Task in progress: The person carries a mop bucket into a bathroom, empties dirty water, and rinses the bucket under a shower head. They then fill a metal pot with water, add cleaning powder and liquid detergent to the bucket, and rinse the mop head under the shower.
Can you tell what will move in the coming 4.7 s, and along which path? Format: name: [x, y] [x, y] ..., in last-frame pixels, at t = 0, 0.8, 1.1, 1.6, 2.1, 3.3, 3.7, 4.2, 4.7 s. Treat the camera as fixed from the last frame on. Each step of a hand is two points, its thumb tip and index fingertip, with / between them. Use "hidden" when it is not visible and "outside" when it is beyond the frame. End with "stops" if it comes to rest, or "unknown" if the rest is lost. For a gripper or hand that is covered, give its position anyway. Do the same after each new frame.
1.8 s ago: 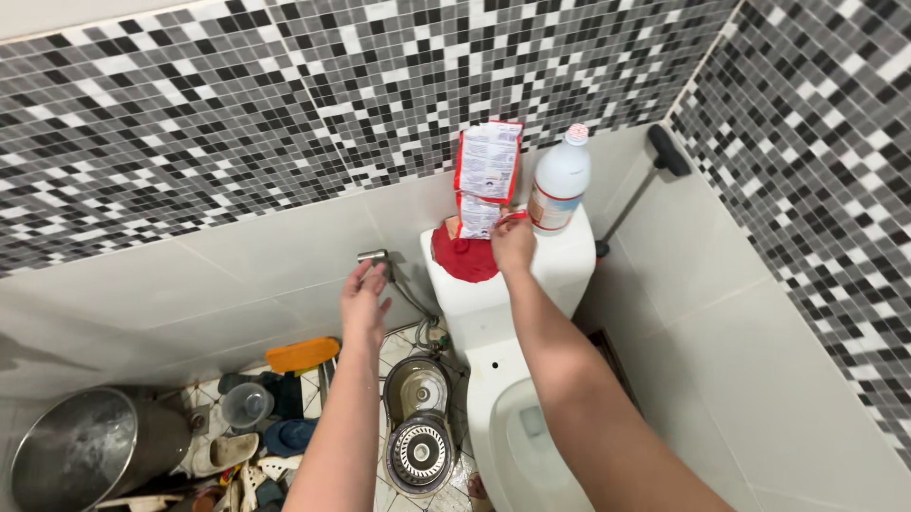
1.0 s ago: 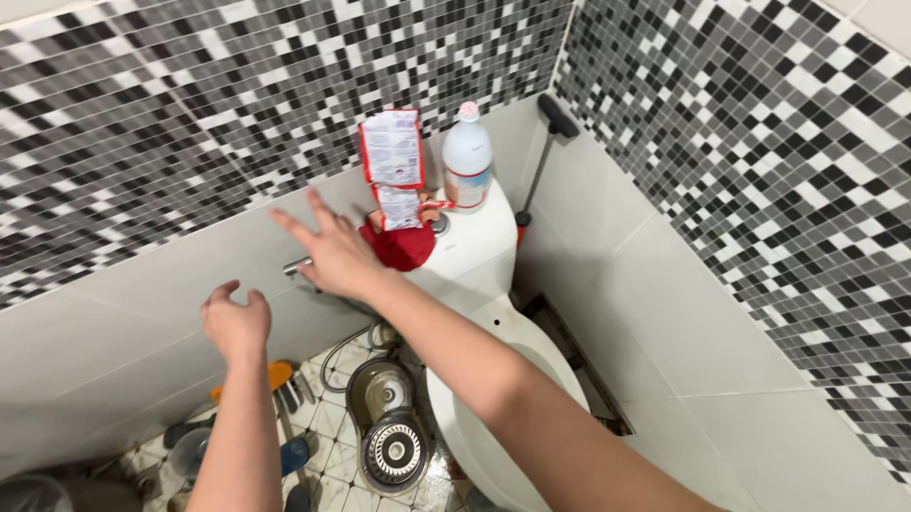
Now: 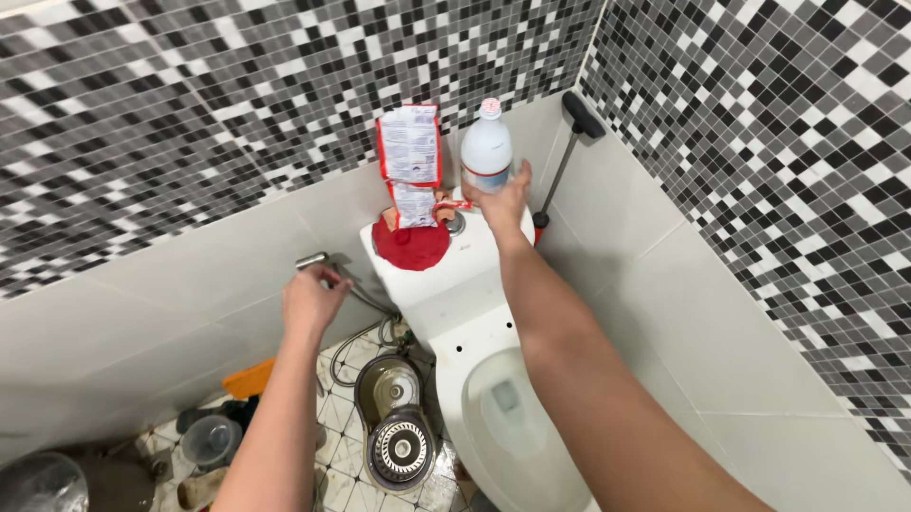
white detergent bottle with red label: [487, 154] [514, 176] [462, 255] [360, 422] [354, 465] [385, 434] [387, 433] [390, 437] [391, 443]
left hand: [348, 283]/[335, 284] [347, 304]/[336, 304] [325, 322]/[301, 308] [308, 415]/[289, 406] [304, 460]/[284, 450] [351, 437]/[339, 432] stops
right hand: [466, 186]/[527, 160] [484, 192]/[540, 168] [440, 287]/[480, 236] [346, 433]/[366, 395] [342, 451]/[343, 454] [385, 414]/[383, 423] [388, 413]/[388, 423] [391, 417]/[387, 425] [393, 422]/[392, 429]

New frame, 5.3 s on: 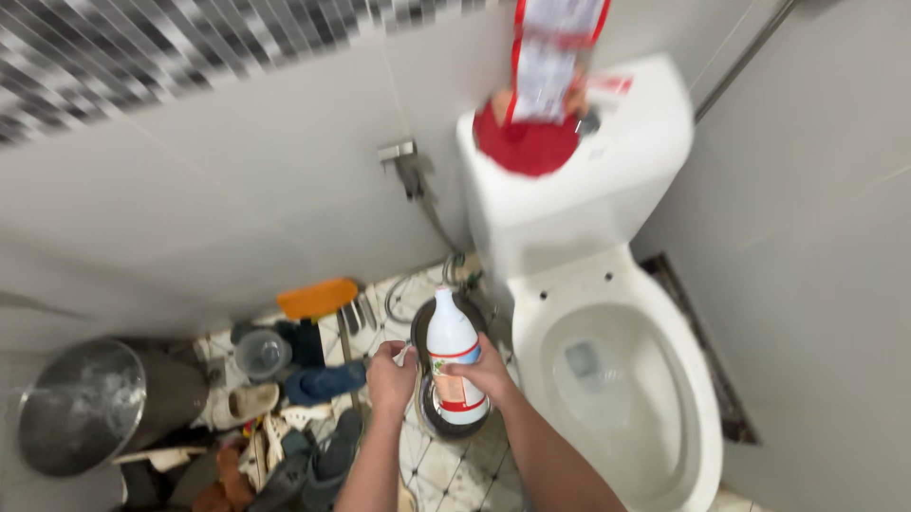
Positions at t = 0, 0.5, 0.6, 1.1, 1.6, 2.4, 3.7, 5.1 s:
white detergent bottle with red label: [455, 361] [636, 140] [677, 82] [653, 15] [648, 48] hidden hidden hidden
clear plastic water dipper: [262, 354] [262, 354] [262, 354] [262, 354] [262, 354] [262, 354] [286, 342] [146, 382]
left hand: [410, 348]/[400, 344] [518, 210]/[504, 198] [539, 183]/[526, 169] [493, 175]/[476, 159] [348, 257]/[330, 249] outside [167, 460]/[169, 461] [166, 492]/[168, 493]
right hand: [446, 369]/[460, 340] [606, 173]/[659, 149] [642, 111]/[703, 91] [613, 57]/[673, 22] [584, 141]/[620, 137] [231, 396]/[238, 389] [293, 349]/[297, 350] [167, 403]/[156, 394]

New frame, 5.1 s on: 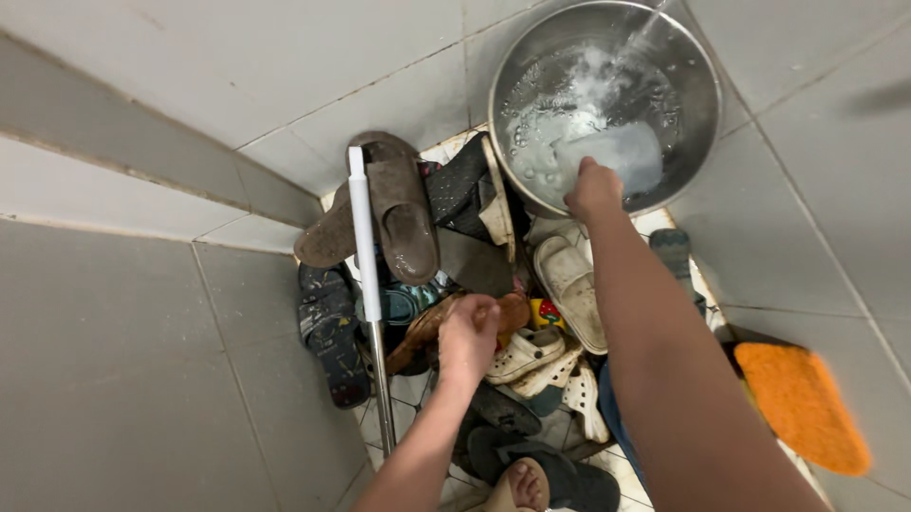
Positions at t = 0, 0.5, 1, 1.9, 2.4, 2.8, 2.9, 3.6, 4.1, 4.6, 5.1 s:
clear plastic water dipper: [612, 159] [630, 148] [882, 447] outside outside outside outside [677, 162] [598, 169] [576, 149] [770, 382]
left hand: [494, 307]/[489, 302] [539, 326]/[531, 318] outside/[743, 509] outside outside outside outside [542, 261]/[548, 208] [523, 244]/[535, 203] [530, 245]/[541, 202] [686, 435]/[679, 405]
right hand: [575, 194]/[587, 173] [668, 199]/[671, 193] outside outside outside outside outside [629, 201]/[660, 198] [564, 197]/[576, 177] [621, 188]/[628, 189] [855, 487]/[858, 481]

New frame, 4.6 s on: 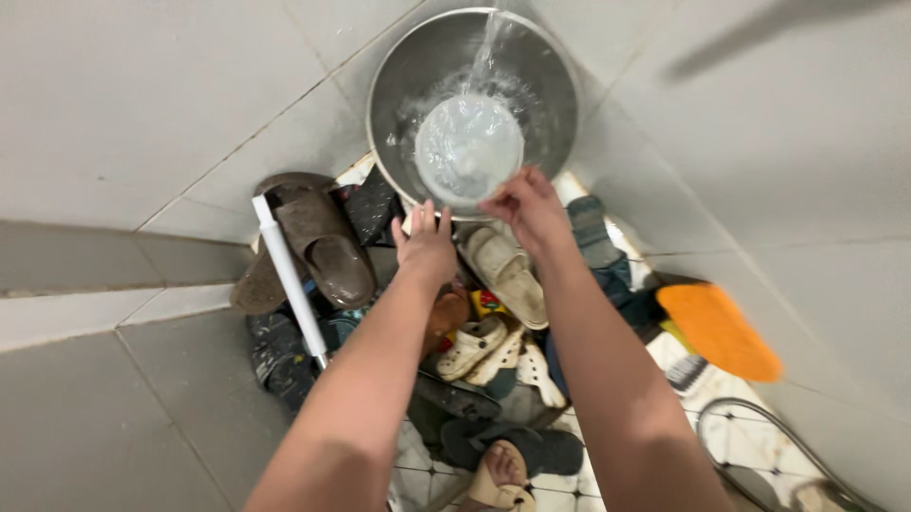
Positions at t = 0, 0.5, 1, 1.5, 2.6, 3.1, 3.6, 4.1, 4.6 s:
clear plastic water dipper: [468, 149] [636, 312] outside outside [736, 500] [565, 392] [500, 129] [469, 126] [469, 126]
spin mop with white and steel handle: [316, 351] [316, 351] [316, 351] [316, 351] [316, 351] [316, 351] [316, 351] [358, 412] [379, 404]
left hand: [444, 249]/[446, 207] [600, 389]/[592, 364] outside outside outside outside [427, 491]/[409, 478] [371, 412]/[335, 398] [383, 400]/[364, 396]
right hand: [505, 182]/[512, 182] [721, 403]/[721, 398] outside outside outside [620, 491]/[637, 494] [543, 279]/[544, 270] [402, 371]/[399, 362] [416, 403]/[413, 392]

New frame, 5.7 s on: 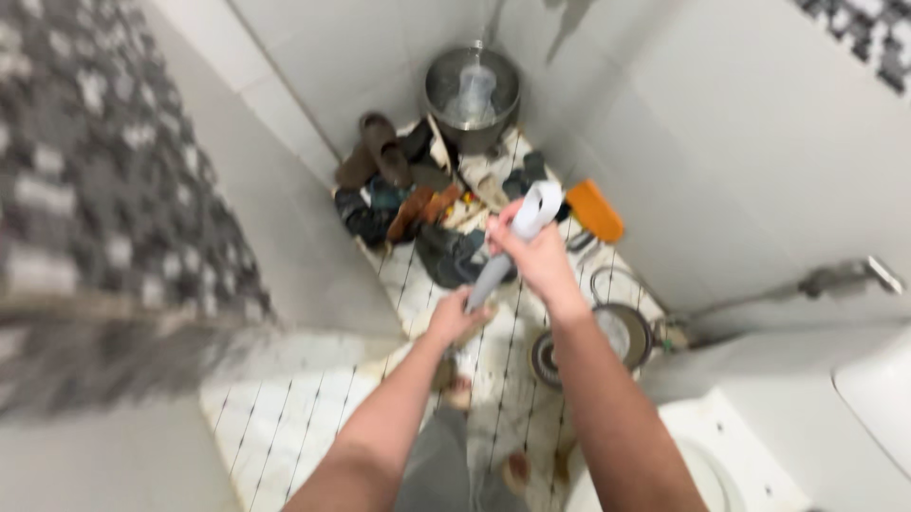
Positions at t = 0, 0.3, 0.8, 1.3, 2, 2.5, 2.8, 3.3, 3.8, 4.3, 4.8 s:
spin mop with white and steel handle: [481, 289] [518, 351] [585, 449] [577, 428] [610, 504] outside outside outside outside [794, 482] [819, 443]
left hand: [491, 314]/[478, 294] [527, 344]/[514, 320] [534, 392]/[519, 358] [562, 398]/[559, 359] [575, 478]/[585, 429] outside/[715, 501] outside [719, 478]/[736, 436] [730, 471]/[740, 429] [705, 457]/[709, 420] [733, 441]/[737, 411]
right hand: [492, 225]/[501, 223] [546, 273]/[552, 284] [587, 353]/[582, 351] [573, 391]/[572, 380] [637, 469]/[645, 470] outside outside outside outside [850, 405]/[849, 421] [866, 358]/[867, 377]

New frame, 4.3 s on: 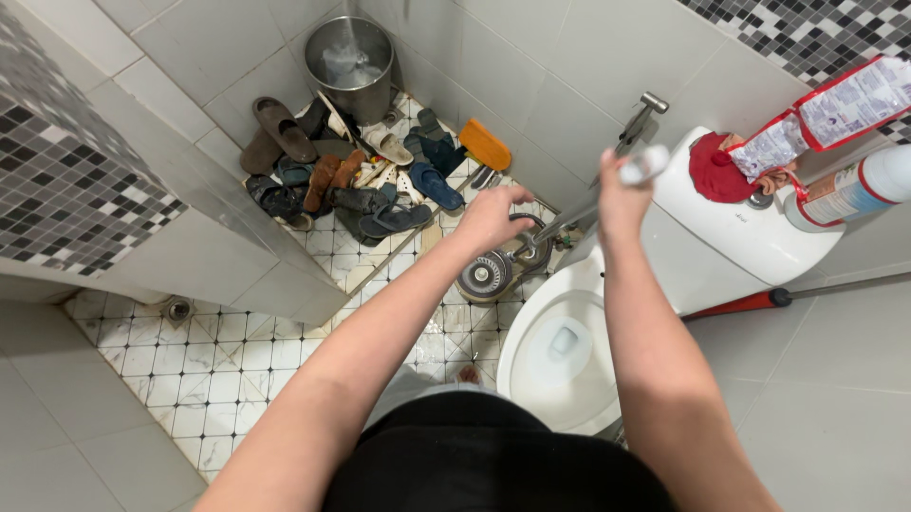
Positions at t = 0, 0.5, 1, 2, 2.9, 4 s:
spin mop with white and steel handle: [581, 213] [585, 182] [569, 174] [579, 205] [559, 180] [531, 226]
left hand: [530, 224]/[529, 200] [549, 211]/[549, 191] [553, 195]/[557, 161] [564, 217]/[567, 212] [572, 196]/[569, 173] [547, 232]/[549, 216]
right hand: [607, 155]/[612, 169] [607, 119]/[613, 134] [583, 141]/[590, 150] [573, 180]/[580, 182] [553, 158]/[562, 160] [538, 189]/[546, 193]

